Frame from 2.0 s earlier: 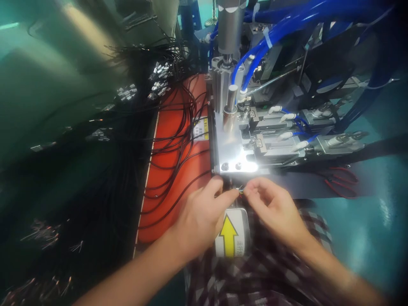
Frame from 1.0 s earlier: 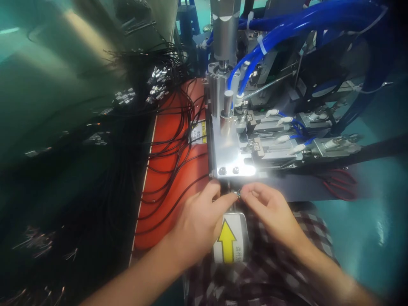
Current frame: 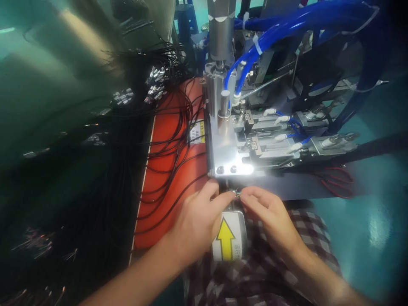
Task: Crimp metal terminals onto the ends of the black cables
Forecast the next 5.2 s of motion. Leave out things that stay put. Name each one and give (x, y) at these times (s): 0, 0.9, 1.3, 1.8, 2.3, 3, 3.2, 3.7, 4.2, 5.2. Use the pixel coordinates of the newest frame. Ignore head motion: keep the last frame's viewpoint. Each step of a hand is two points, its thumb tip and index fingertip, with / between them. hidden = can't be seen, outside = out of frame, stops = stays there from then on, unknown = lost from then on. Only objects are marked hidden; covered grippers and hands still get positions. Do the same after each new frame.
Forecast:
black cable with stripped end: (236, 194) (236, 194) (235, 194) (236, 192) (234, 193) (232, 194) (231, 195) (233, 194) (232, 195) (218, 198)
left hand: (220, 202)/(235, 196) (222, 201)/(234, 197) (223, 201)/(235, 196) (221, 202)/(234, 195) (224, 203)/(234, 197) (221, 201)/(232, 197) (219, 205)/(231, 199) (216, 204)/(229, 197) (215, 203)/(228, 198) (195, 203)/(210, 196)
right hand: (239, 193)/(243, 204) (240, 194)/(240, 204) (241, 198)/(241, 204) (241, 190)/(239, 193) (241, 191)/(240, 197) (239, 189)/(240, 201) (240, 189)/(241, 200) (251, 182)/(245, 198) (240, 188)/(243, 204) (240, 190)/(242, 203)

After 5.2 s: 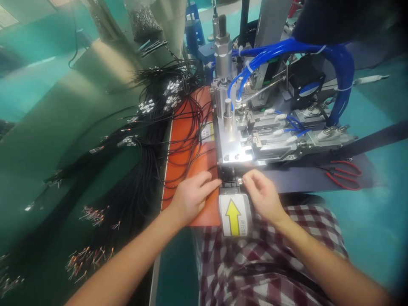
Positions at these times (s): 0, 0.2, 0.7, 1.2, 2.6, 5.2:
black cable with stripped end: (226, 183) (227, 183) (222, 184) (220, 183) (219, 182) (183, 191)
left hand: (208, 186)/(219, 182) (212, 185)/(219, 182) (208, 204)/(210, 182) (199, 197)/(209, 183) (196, 197)/(211, 182) (121, 265)/(124, 271)
right hand: (243, 176)/(246, 187) (243, 176)/(246, 188) (243, 177)/(247, 189) (243, 176)/(247, 188) (244, 176)/(248, 189) (242, 296)/(235, 273)

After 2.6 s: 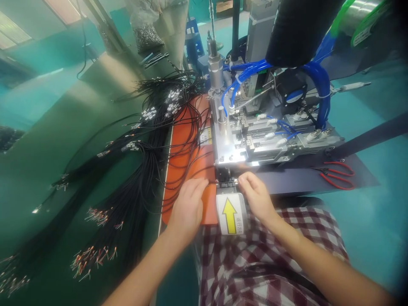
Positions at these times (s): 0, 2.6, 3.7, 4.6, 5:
black cable with stripped end: (215, 183) (182, 190) hidden hidden hidden
black cable with stripped end: hidden (146, 248) (249, 206) (247, 207) (246, 209)
left hand: (195, 197)/(209, 182) (126, 256)/(128, 263) (248, 210)/(253, 221) (250, 217)/(249, 214) (249, 213)/(247, 210)
right hand: (240, 176)/(244, 189) (236, 287)/(231, 267) (260, 199)/(259, 207) (258, 197)/(250, 195) (255, 208)/(245, 205)

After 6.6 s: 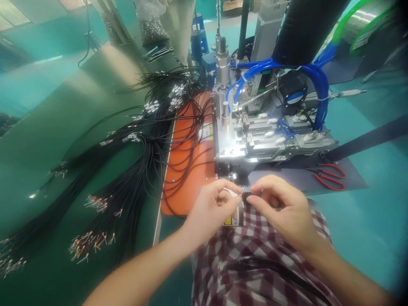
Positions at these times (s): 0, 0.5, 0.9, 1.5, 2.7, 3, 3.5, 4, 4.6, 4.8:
black cable with stripped end: (242, 195) (243, 197) (240, 195) (233, 190) (236, 188) (235, 186) (231, 182) (232, 183) (233, 185) (234, 187)
left hand: (242, 198)/(242, 197) (242, 198)/(242, 197) (239, 194)/(243, 193) (235, 189)/(231, 194) (237, 191)/(235, 194) (236, 188)/(234, 192) (231, 180)/(227, 189) (232, 182)/(229, 190) (235, 184)/(230, 192) (235, 185)/(232, 193)
right hand: (249, 195)/(253, 195) (244, 193)/(251, 204) (240, 194)/(243, 202) (236, 195)/(236, 200) (238, 189)/(241, 195) (236, 187)/(238, 194) (233, 180)/(234, 189) (233, 183)/(237, 191) (233, 185)/(237, 190) (235, 187)/(238, 192)

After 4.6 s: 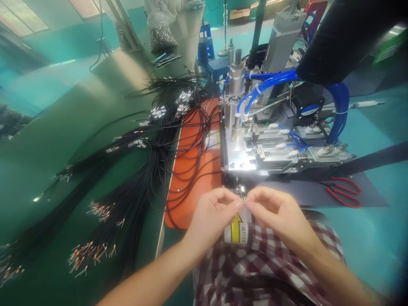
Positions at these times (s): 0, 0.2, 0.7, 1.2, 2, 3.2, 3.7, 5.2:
black cable with stripped end: (244, 201) (245, 204) (250, 215) (250, 209) (248, 190) (248, 195) stops
left hand: (246, 201)/(241, 209) (247, 203)/(243, 211) (254, 218)/(250, 224) (249, 210)/(245, 215) (249, 190)/(244, 195) (250, 194)/(242, 199) (249, 194)/(244, 201) (251, 197)/(245, 202)
right hand: (244, 202)/(248, 207) (246, 204)/(249, 210) (249, 207)/(255, 215) (255, 199)/(255, 206) (257, 186)/(254, 198) (249, 191)/(253, 204) (251, 191)/(249, 197) (249, 192)/(250, 200)

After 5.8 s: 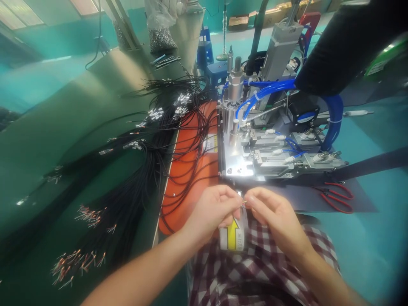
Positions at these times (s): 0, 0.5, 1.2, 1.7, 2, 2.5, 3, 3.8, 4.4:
black cable with stripped end: (244, 201) (243, 202) (246, 204) (252, 210) (252, 210) (250, 210) (250, 208) (246, 206) (242, 201)
left hand: (246, 200)/(240, 205) (246, 196)/(239, 204) (248, 201)/(241, 206) (254, 207)/(248, 212) (255, 208)/(250, 216) (253, 207)/(249, 214) (252, 208)/(248, 215) (252, 208)/(247, 212) (245, 202)/(243, 206)
right hand: (246, 195)/(246, 204) (244, 193)/(248, 206) (253, 206)/(252, 214) (256, 204)/(258, 219) (254, 204)/(255, 215) (251, 203)/(255, 218) (251, 205)/(253, 212) (248, 201)/(251, 214) (246, 200)/(247, 211)

